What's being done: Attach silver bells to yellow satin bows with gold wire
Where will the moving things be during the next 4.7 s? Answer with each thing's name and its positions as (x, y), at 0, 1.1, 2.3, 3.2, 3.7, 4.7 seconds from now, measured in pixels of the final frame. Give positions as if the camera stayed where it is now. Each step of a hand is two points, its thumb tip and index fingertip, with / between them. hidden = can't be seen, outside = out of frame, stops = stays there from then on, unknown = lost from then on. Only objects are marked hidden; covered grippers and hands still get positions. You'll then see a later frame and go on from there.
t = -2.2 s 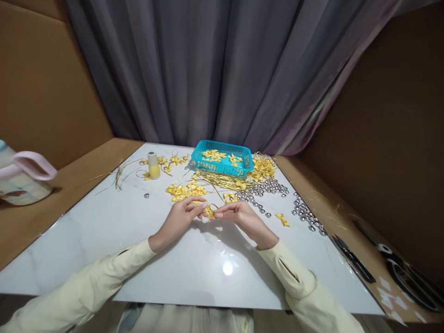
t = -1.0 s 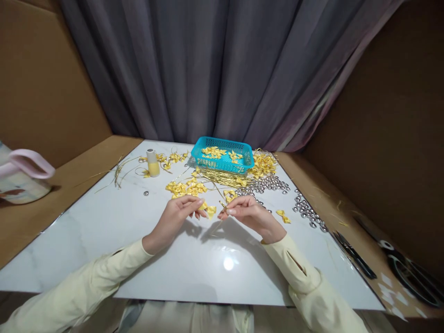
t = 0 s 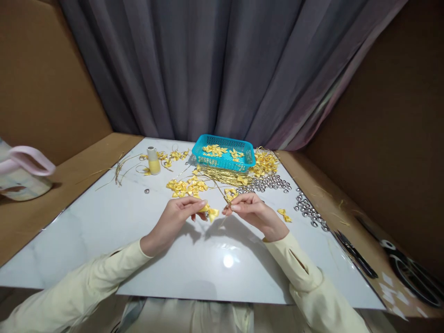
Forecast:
yellow satin bow: (210, 212) (207, 214) (219, 221) (216, 221) (217, 224) (215, 225)
silver bell: hidden (205, 220) (217, 225) (215, 223) (216, 227) (218, 232)
gold wire loop: (228, 205) (212, 209) (221, 212) (222, 213) (223, 215) (222, 217)
left hand: (207, 202)/(207, 212) (215, 227)/(209, 224) (206, 215)/(208, 223) (209, 212)/(207, 223) (212, 223)/(210, 238) (210, 226)/(215, 226)
right hand: (233, 208)/(231, 205) (217, 221)/(214, 216) (229, 218)/(225, 217) (232, 222)/(228, 220) (233, 226)/(228, 223) (230, 230)/(225, 226)

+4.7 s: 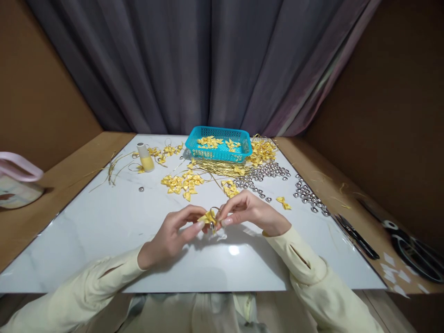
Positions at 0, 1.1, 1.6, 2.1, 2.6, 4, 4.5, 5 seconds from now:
yellow satin bow: (208, 219) (204, 216) (209, 221) (209, 218) (208, 221) (214, 235) (211, 242) (211, 248)
silver bell: (212, 226) (202, 215) hidden hidden hidden (209, 231) (208, 235) (209, 239)
left hand: (203, 221)/(209, 220) (191, 209)/(199, 207) (204, 219)/(204, 231) (198, 208)/(203, 216) (205, 209)/(203, 222) (191, 247)/(212, 247) (194, 253)/(202, 256) (195, 256)/(206, 265)
right hand: (224, 223)/(219, 220) (221, 222)/(217, 216) (224, 223)/(220, 219) (226, 220)/(223, 216) (226, 216)/(222, 215) (231, 241)/(220, 214) (222, 249)/(212, 233) (217, 242)/(202, 231)

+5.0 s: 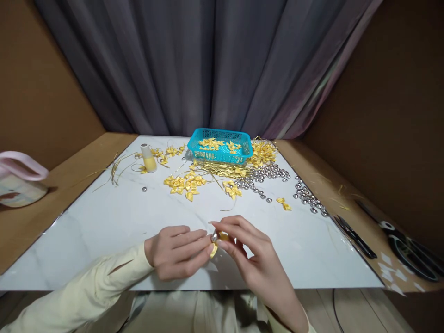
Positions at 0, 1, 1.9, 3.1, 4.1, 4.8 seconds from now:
yellow satin bow: (216, 245) (210, 235) (209, 229) (207, 237) (212, 249) (204, 244)
silver bell: (214, 237) (210, 230) hidden hidden hidden (209, 249)
left hand: (199, 254)/(211, 262) (204, 234)/(204, 250) (202, 231)/(200, 244) (202, 220)/(191, 250) (207, 241)/(194, 260) (202, 243)/(200, 260)
right hand: (222, 239)/(208, 228) (226, 231)/(223, 223) (211, 230)/(210, 242) (203, 237)/(206, 258) (214, 237)/(215, 251) (216, 252)/(206, 239)

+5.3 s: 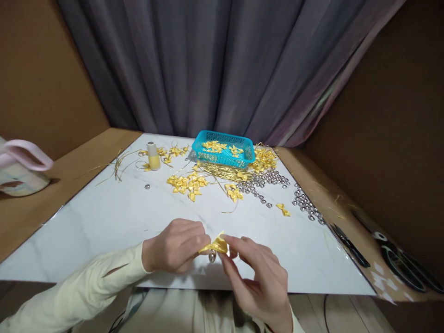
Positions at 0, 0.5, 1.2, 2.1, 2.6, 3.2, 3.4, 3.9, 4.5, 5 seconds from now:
silver bell: (212, 256) (222, 248) hidden (213, 257) hidden hidden hidden hidden hidden hidden
left hand: (204, 249)/(210, 254) (207, 247)/(207, 257) (210, 242)/(202, 255) (214, 239)/(216, 248) (213, 231)/(204, 251) (214, 238)/(201, 252) (215, 239)/(205, 254) (216, 232)/(204, 252) (216, 228)/(199, 245) (215, 231)/(197, 246)
right hand: (227, 253)/(224, 237) (223, 245)/(218, 245) (252, 235)/(247, 239) (238, 243)/(228, 238) (225, 253)/(232, 250) (224, 238)/(226, 252) (224, 237)/(229, 257) (219, 241)/(216, 257) (219, 231)/(222, 245) (213, 222)/(221, 239)

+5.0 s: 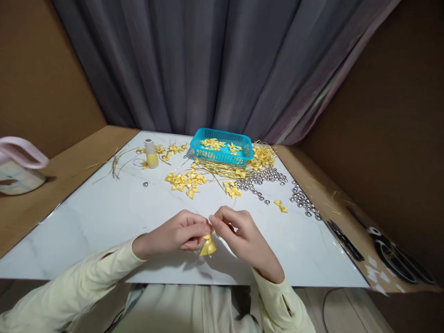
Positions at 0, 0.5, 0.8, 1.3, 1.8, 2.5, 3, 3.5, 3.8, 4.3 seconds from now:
yellow satin bow: (207, 244) (209, 237) (210, 238) (212, 236) (214, 228) (211, 226) (212, 229) (213, 228) (216, 229) (220, 228)
silver bell: hidden hidden hidden hidden (212, 246) (209, 221) hidden hidden hidden (218, 222)
sewing needle with yellow thread: hidden hidden hidden hidden hidden (291, 248) (328, 240) (257, 207) (242, 205) hidden
left hand: (213, 227)/(195, 242) (211, 224)/(194, 236) (214, 225)/(196, 236) (214, 219)/(198, 237) (214, 214)/(204, 236) (206, 211)/(191, 231) (209, 217)/(194, 236) (211, 215)/(205, 235) (214, 216)/(210, 240) (210, 223)/(214, 237)
right hand: (211, 218)/(218, 234) (210, 220)/(214, 238) (211, 224)/(220, 242) (220, 227)/(233, 248) (226, 241)/(229, 262) (301, 257)/(293, 258) (343, 226)/(329, 235) (265, 211)/(267, 200) (242, 218)/(230, 216) (232, 222)/(224, 224)

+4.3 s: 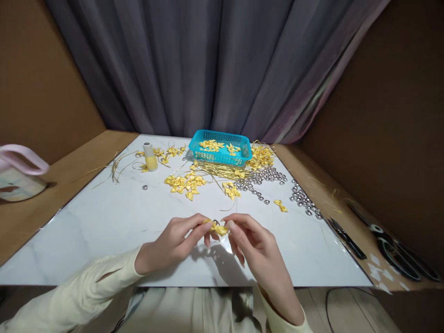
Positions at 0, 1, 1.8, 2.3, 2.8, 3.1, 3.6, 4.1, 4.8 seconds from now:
yellow satin bow: (218, 229) (210, 259) (208, 255) (204, 256) (209, 248) (209, 247) (211, 240) (210, 246) (216, 235)
silver bell: (216, 224) (216, 252) (216, 258) (213, 255) (216, 247) (216, 244) (218, 234) (220, 236) (222, 239)
left hand: (208, 225)/(212, 239) (198, 254)/(210, 260) (202, 252)/(204, 259) (219, 232)/(196, 251) (207, 229)/(200, 253) (207, 228)/(197, 253) (214, 224)/(211, 233) (217, 222)/(211, 238) (208, 241)/(223, 229)
right hand: (229, 223)/(222, 225) (220, 251)/(216, 247) (229, 266)/(215, 253) (224, 267)/(213, 258) (221, 250)/(217, 253) (221, 252)/(217, 252) (224, 236)/(219, 231) (219, 241)/(215, 241) (221, 240)/(219, 238)

